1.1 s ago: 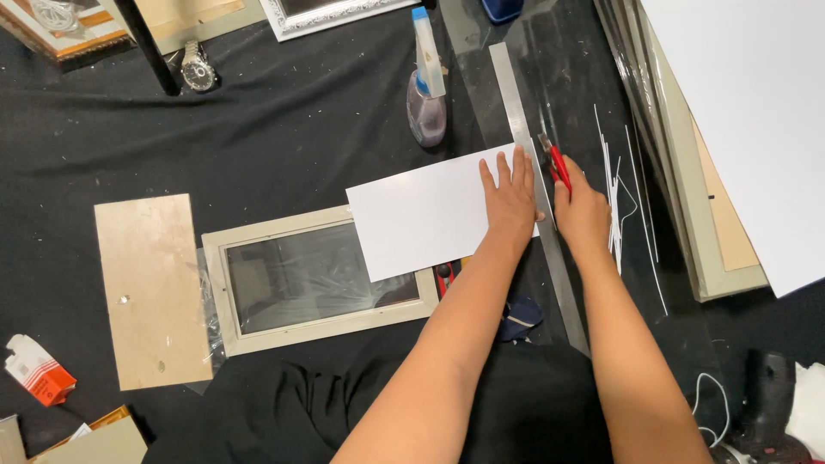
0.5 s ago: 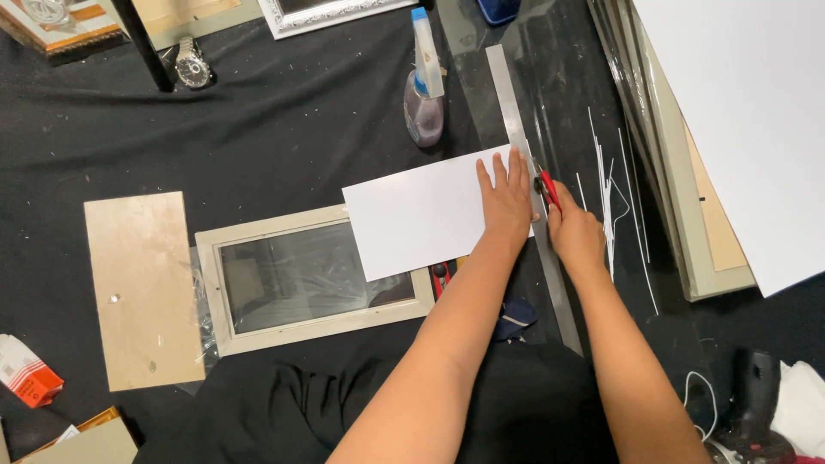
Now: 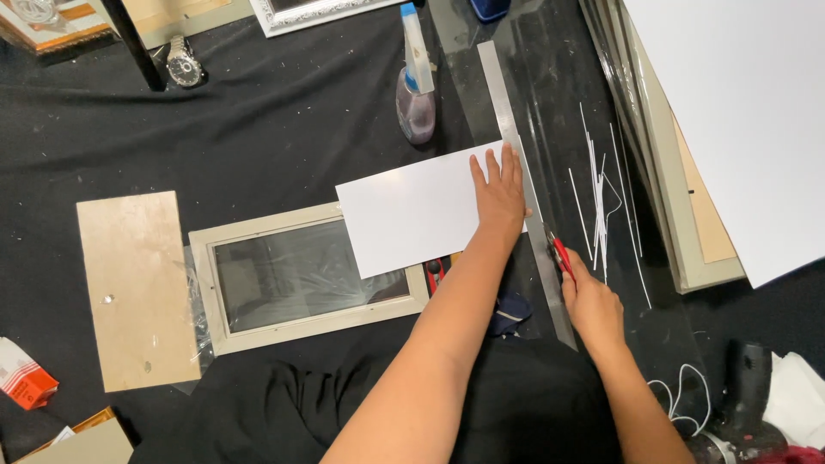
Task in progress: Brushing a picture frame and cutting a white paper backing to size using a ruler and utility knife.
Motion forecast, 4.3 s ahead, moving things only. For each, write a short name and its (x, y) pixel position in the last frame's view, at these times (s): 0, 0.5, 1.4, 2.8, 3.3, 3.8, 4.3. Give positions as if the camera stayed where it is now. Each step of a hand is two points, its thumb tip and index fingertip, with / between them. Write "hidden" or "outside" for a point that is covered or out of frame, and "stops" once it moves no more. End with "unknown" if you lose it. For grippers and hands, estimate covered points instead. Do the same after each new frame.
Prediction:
red utility knife: (562, 255) (571, 208) (541, 187) (533, 160) (544, 193) (562, 259) (588, 207)
right hand: (567, 278)/(565, 252) (571, 225)/(572, 201) (547, 206)/(544, 183) (539, 179)/(538, 153) (550, 213)/(548, 187) (570, 281)/(567, 253) (579, 235)/(603, 203)

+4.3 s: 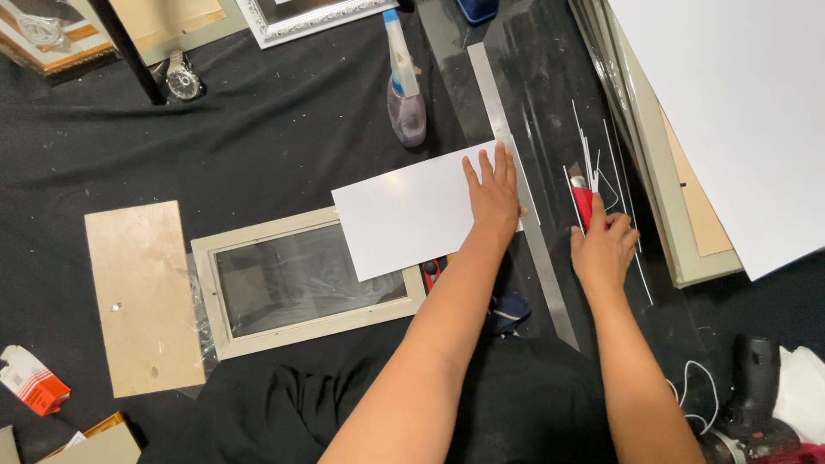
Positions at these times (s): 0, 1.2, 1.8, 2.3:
red utility knife: (583, 204) (558, 174) (523, 160) (527, 154)
right hand: (575, 232)/(598, 199) (553, 191)/(561, 186) (526, 177)/(529, 164) (531, 171)/(533, 157)

